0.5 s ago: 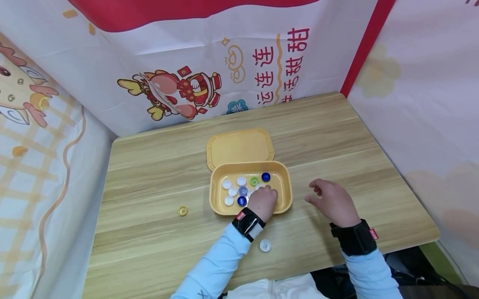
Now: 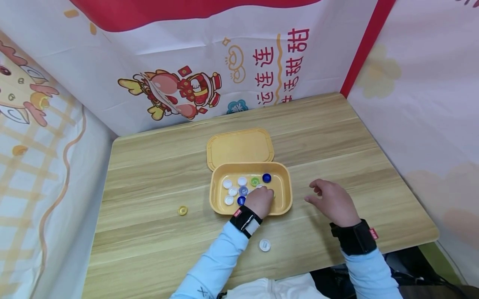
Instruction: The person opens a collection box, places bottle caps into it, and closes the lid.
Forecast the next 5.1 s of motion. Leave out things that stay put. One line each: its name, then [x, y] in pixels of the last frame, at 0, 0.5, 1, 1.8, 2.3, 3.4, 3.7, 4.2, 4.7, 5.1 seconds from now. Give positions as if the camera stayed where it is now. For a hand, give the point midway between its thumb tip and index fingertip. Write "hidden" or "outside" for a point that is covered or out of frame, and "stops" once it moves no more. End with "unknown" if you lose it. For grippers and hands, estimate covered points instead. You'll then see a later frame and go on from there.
white bottle cap with printed top: [264, 245] [264, 245] [264, 245] [261, 245] [260, 245] [263, 205] [261, 195] hidden hidden hidden
left hand: [265, 198] [257, 192] [232, 206] [193, 217] [185, 221] [185, 221] [184, 222] [181, 222] stops
right hand: [305, 192] [302, 196] [276, 226] [255, 247] [255, 245] [254, 209] [253, 198] [253, 197] [248, 195] [248, 194]

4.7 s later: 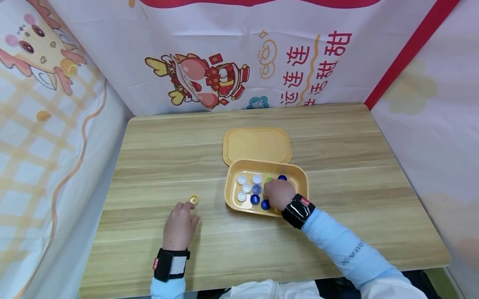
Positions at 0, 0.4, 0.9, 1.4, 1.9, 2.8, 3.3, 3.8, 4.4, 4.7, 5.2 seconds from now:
yellow bottle cap: [194, 200] [194, 200] [195, 201] [196, 199] [200, 199] [214, 175] hidden hidden hidden hidden [250, 207]
left hand: [194, 212] [194, 211] [194, 204] [196, 199] [199, 200] [214, 176] [250, 189] [249, 198] [249, 203] [250, 203] [247, 192]
right hand: [265, 195] [265, 194] [279, 190] [306, 197] [318, 201] [320, 202] [321, 203] [321, 202] [323, 201] [324, 200] [325, 192]

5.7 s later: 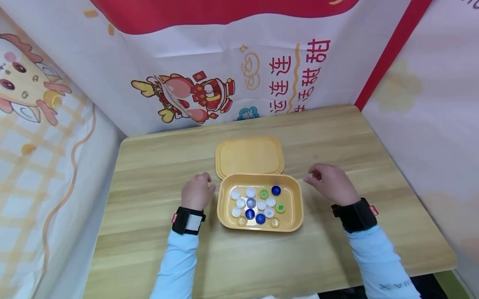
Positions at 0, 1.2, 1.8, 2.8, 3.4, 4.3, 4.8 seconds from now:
yellow plastic box lid: [249, 158] [249, 158] [249, 156] [255, 151] [263, 185] [261, 203] [260, 203]
left hand: [210, 184] [212, 169] [211, 169] [210, 163] [213, 183] [220, 197] [219, 196]
right hand: [303, 177] [281, 163] [282, 160] [291, 152] [305, 173] [296, 197] [294, 197]

